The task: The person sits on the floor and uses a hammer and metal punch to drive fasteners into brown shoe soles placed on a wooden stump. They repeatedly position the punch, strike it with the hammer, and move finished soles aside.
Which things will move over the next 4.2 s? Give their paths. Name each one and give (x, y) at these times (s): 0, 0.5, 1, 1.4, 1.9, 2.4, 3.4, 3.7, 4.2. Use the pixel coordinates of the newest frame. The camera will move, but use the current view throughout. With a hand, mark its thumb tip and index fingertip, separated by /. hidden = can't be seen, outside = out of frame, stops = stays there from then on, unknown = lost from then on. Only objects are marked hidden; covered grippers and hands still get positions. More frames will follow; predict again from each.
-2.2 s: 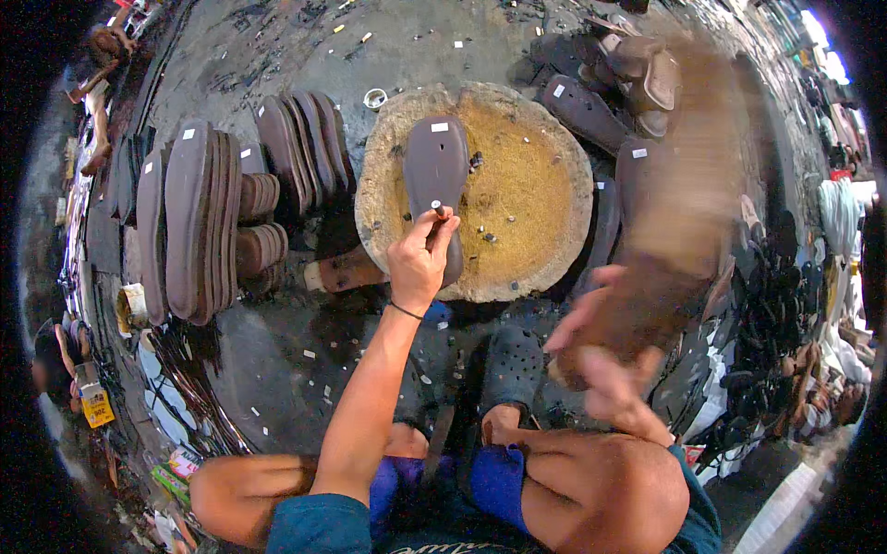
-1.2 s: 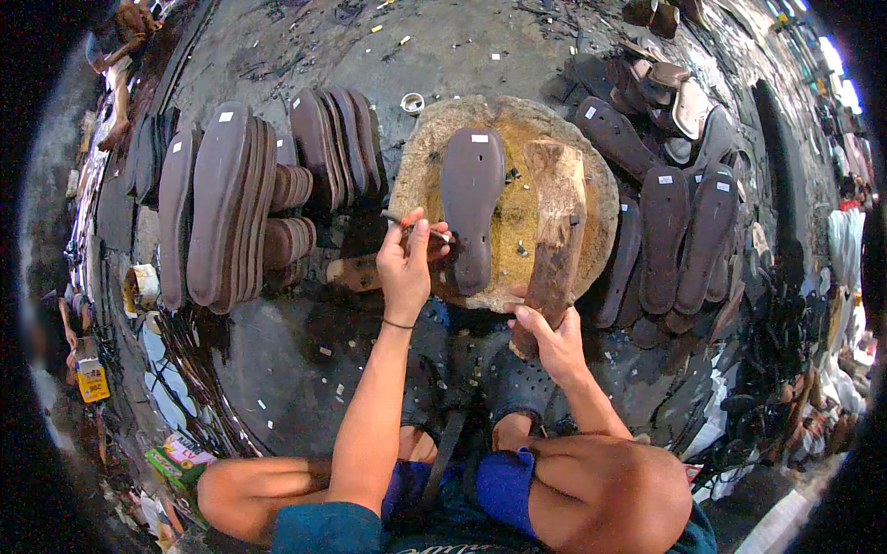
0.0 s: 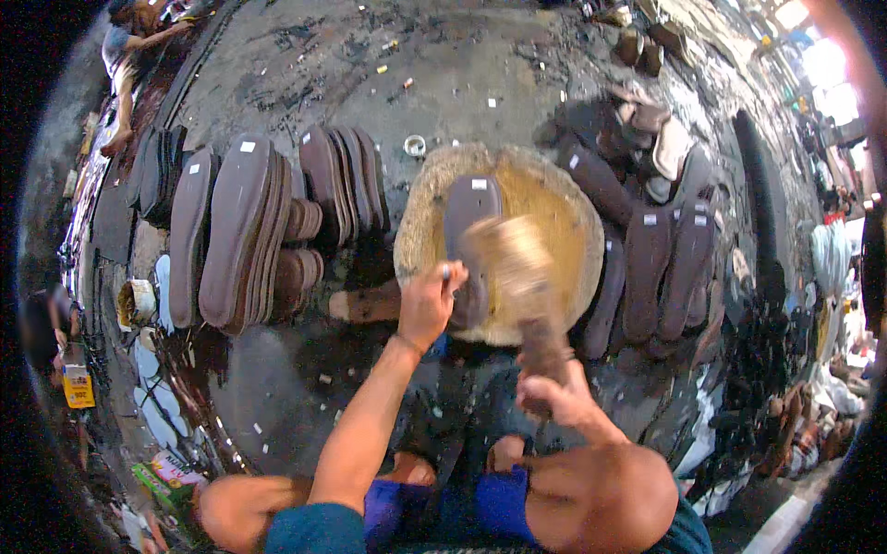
wooden club mallet: (527, 307) (596, 373) (596, 373) (596, 373) (596, 373) (596, 373) (596, 373) (569, 348) (569, 394)
metal punch: (446, 277) hidden hidden hidden hidden (424, 288) (391, 140) (401, 151) (395, 215)
brown shoe sole: (471, 247) (471, 247) (680, 244) (652, 235) stops
brown shoe sole: hidden (335, 166) (344, 164) (358, 147) (483, 229) (452, 263) stops
brown shoe sole: hidden hidden (361, 172) (366, 161) (509, 253) (500, 253) (513, 224) stops
brown shoe sole: hidden hidden (375, 176) (385, 171) (560, 258) stops
left hand: (464, 276)/(455, 273) (390, 199)/(378, 192) (372, 195)/(329, 182) (392, 190)/(348, 186) (498, 279)/(459, 276) (431, 289)/(429, 279) (409, 144)/(401, 140) (407, 150)/(400, 148) (412, 213)/(409, 206)
right hand: (526, 382)/(525, 358) (468, 328)/(498, 273) (632, 305)/(669, 277) (548, 302)/(573, 264) (554, 301)/(585, 275) (557, 323)/(583, 300) (499, 335)/(512, 288) (543, 375)/(571, 338) (563, 450)/(585, 422)

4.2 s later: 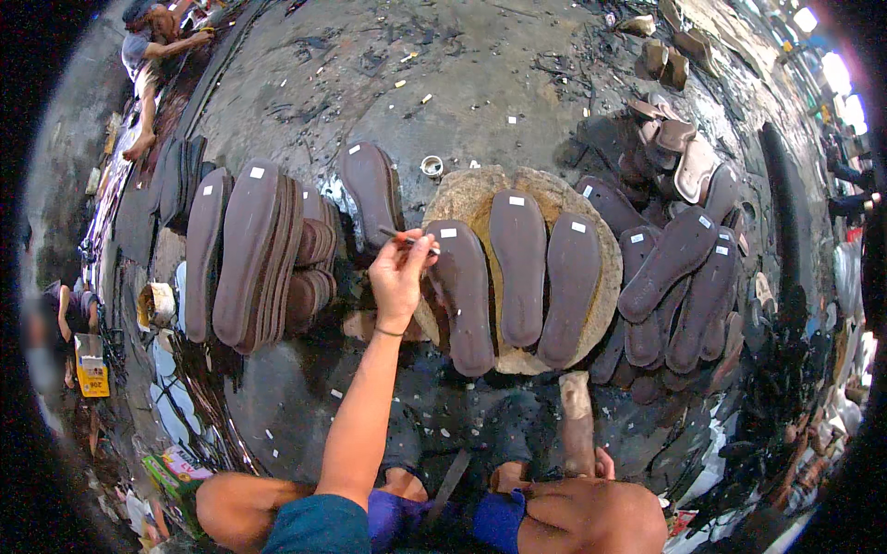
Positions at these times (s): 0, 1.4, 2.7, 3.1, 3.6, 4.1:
wooden club mallet: (577, 422) (519, 285) (568, 253) (579, 248) (629, 303) (657, 333)
metal punch: (407, 240) (418, 244) (507, 211) (495, 290) (419, 152) (550, 222)
left hand: (425, 239)/(422, 230) (431, 247)/(434, 250) (518, 215)/(504, 213) (506, 283)/(508, 283) (431, 153)/(420, 152) (565, 224)/(558, 221)
right hand: (567, 475)/(593, 448) (492, 324)/(483, 310) (528, 312)/(525, 310) (536, 302)/(531, 297) (579, 379)/(591, 358) (583, 397)/(600, 383)

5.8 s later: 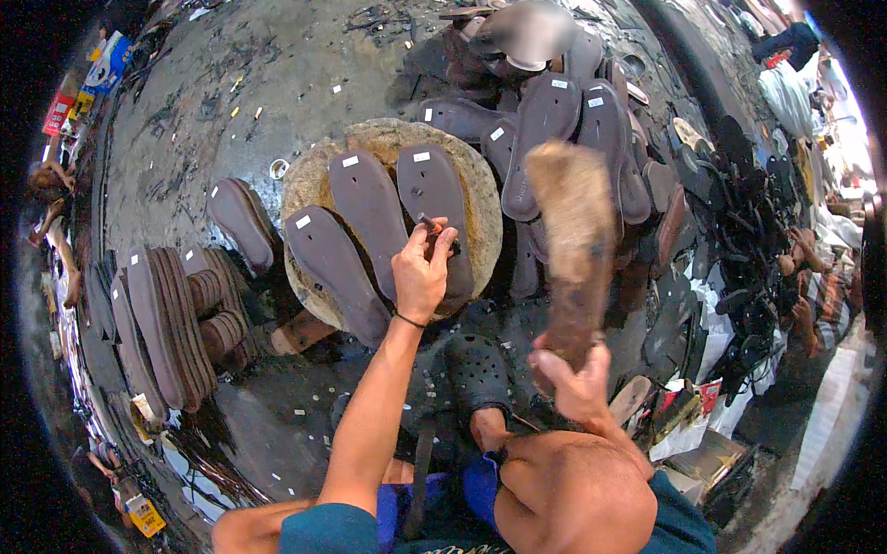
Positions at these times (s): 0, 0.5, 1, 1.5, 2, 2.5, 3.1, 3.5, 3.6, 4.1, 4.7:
wooden club mallet: (575, 263) (510, 291) (504, 260) (706, 253) (477, 276) (496, 261) (437, 274) (472, 248) (451, 250) (471, 249) (385, 216)
metal punch: (428, 226) (417, 252) (405, 279) (414, 232) (371, 252) (368, 239) (372, 254) (375, 265) (400, 298) (352, 242) (350, 265)
left hand: (446, 231)/(440, 223) (457, 256)/(446, 248) (415, 274)/(418, 269) (428, 244)/(421, 240) (388, 248)/(397, 251) (378, 234)/(377, 230) (405, 257)/(400, 243) (384, 264)/(390, 261) (407, 293)/(410, 285) (355, 237)/(359, 239) (362, 261)/(362, 269)
right hand: (539, 354)/(556, 320) (520, 365)/(512, 339) (490, 316)/(491, 308) (598, 366)/(610, 263) (486, 326)/(475, 317) (472, 335)/(481, 317) (482, 357)/(479, 327) (463, 304)/(450, 298) (446, 302)/(440, 296) (462, 334)/(467, 316) (399, 285)/(416, 256)

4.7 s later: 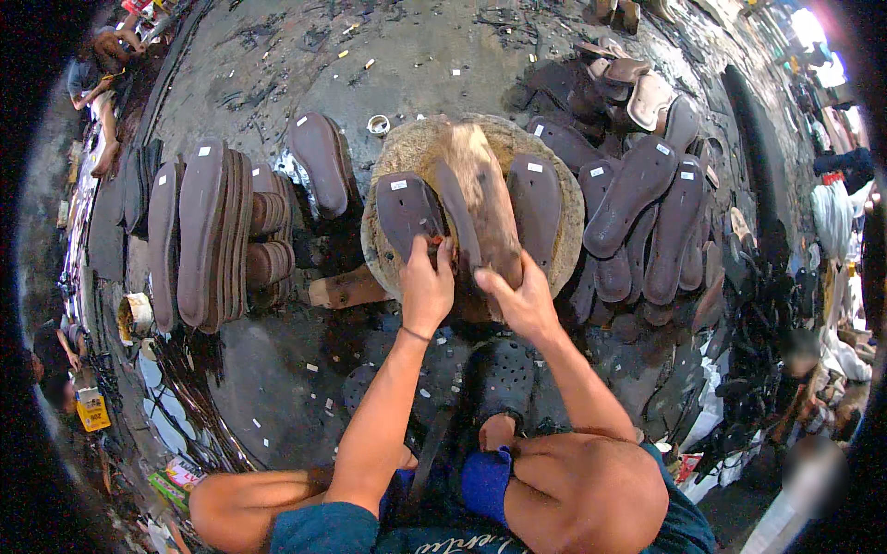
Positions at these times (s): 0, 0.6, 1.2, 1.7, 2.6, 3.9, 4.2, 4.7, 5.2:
wooden club mallet: (485, 208) (554, 287) (499, 302) (507, 277) (487, 301) (671, 242) (470, 317) (617, 350) (617, 350)
metal punch: (432, 241) (434, 253) (443, 285) (452, 315) hidden (406, 262) (384, 258) (351, 251) (342, 242)
brown shoe sole: (414, 233) (414, 233) (414, 233) (414, 233) (414, 233) (414, 233) (414, 233) (414, 233) (406, 252)
brown shoe sole: (456, 208) (456, 208) (456, 208) (456, 208) (456, 208) (456, 208) (456, 208) (456, 208) (435, 240)
brown shoe sole: (535, 215) (535, 215) (535, 215) (535, 215) (535, 215) (535, 215) (535, 215) (535, 215) (463, 232)
left hand: (448, 241)/(441, 249) (450, 251)/(444, 244) (470, 268)/(463, 260) (451, 308)/(456, 306) (437, 281)/(435, 270) (414, 277)/(408, 272) (426, 284)/(419, 276) (357, 238)/(366, 238) (356, 189)/(326, 185)
right hand: (480, 276)/(497, 254) (529, 356)/(538, 339) (535, 373)/(534, 351) (494, 330)/(484, 323) (511, 376)/(498, 343) (569, 377)/(565, 325) (515, 384)/(511, 358) (528, 336)/(558, 290) (452, 330)/(475, 273)

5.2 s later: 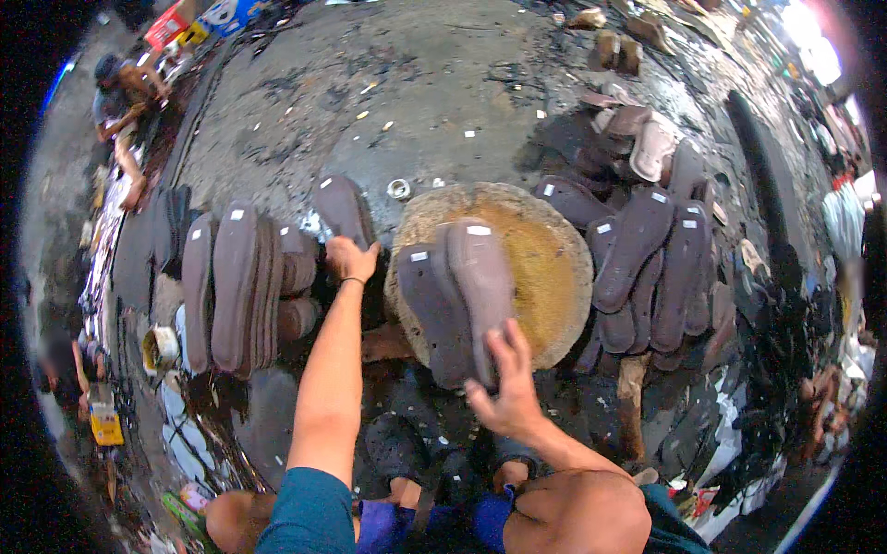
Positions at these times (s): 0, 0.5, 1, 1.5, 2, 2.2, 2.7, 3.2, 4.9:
wooden club mallet: (632, 402) (632, 402) (632, 402) (632, 402) (632, 402) (632, 402) (637, 429) (644, 340) (606, 295)
metal punch: (372, 303) (361, 294) (347, 282) (404, 316) (449, 342) (407, 333) (378, 184) (393, 235) (485, 273)
brown shoe sole: (431, 313) (650, 287) (640, 283) (629, 278) stops
brown shoe sole: (457, 302) (664, 274) (664, 261) stops
brown shoe sole: (482, 296) (673, 263) (704, 267) stops
brown shoe sole: (341, 215) (370, 198) (372, 225) (444, 283) (451, 292) stops
brown shoe sole: (359, 222) (380, 201) (619, 260) (542, 286) stops
left hand: (384, 247)/(356, 242) (399, 246)/(367, 246) (409, 289)/(385, 272) (465, 335)/(434, 329) (456, 338)/(454, 331) (418, 332)/(418, 330) (392, 185)/(383, 186) (402, 228)/(402, 223) (490, 270)/(491, 262)
right hand: (473, 384)/(495, 332) (628, 342)/(669, 303) (612, 304)/(630, 276) (547, 327)/(571, 301) (548, 370)/(543, 374) (616, 417)/(655, 401) (622, 428)/(645, 416) (616, 421)/(627, 401) (562, 351)/(566, 339)

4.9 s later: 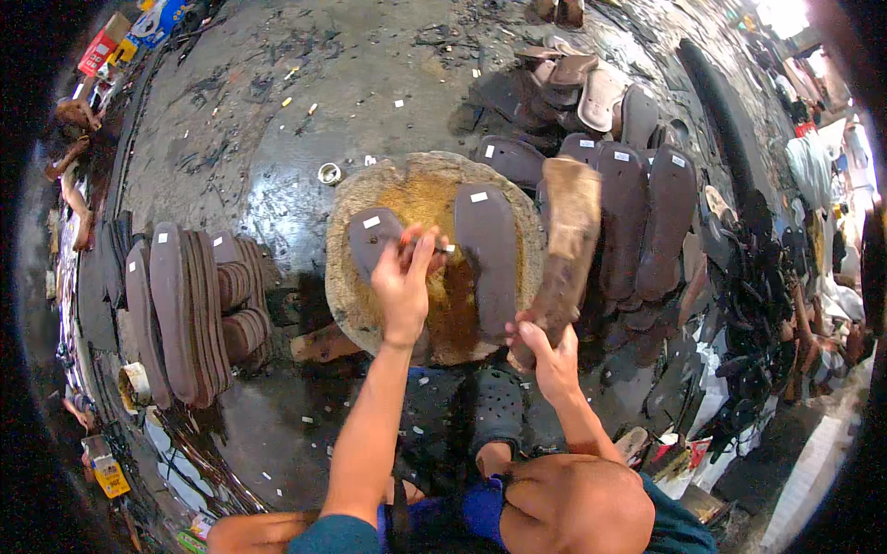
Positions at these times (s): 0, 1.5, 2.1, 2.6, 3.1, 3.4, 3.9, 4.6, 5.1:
wooden club mallet: (560, 260) (558, 288) (650, 324) (597, 331) (597, 334) (719, 425) (532, 330) (524, 342) (469, 336)
metal punch: (423, 247) (492, 320) (480, 261) (498, 275) (457, 267) (466, 269) (425, 281) (392, 279) (402, 297)
left hand: (427, 242)/(428, 234) (502, 314)/(500, 309) (498, 272)/(493, 265) (503, 280)/(495, 276) (470, 269)/(466, 264) (482, 282)/(473, 274) (440, 282)/(444, 283) (408, 287)/(403, 282) (414, 294)/(401, 296)
right hand: (519, 322)/(522, 307) (523, 339)/(517, 328) (573, 403)/(587, 359) (557, 391)/(549, 370) (554, 396)/(556, 370) (662, 446)/(691, 364) (528, 363)/(518, 359) (509, 392)/(519, 361) (484, 392)/(479, 367)

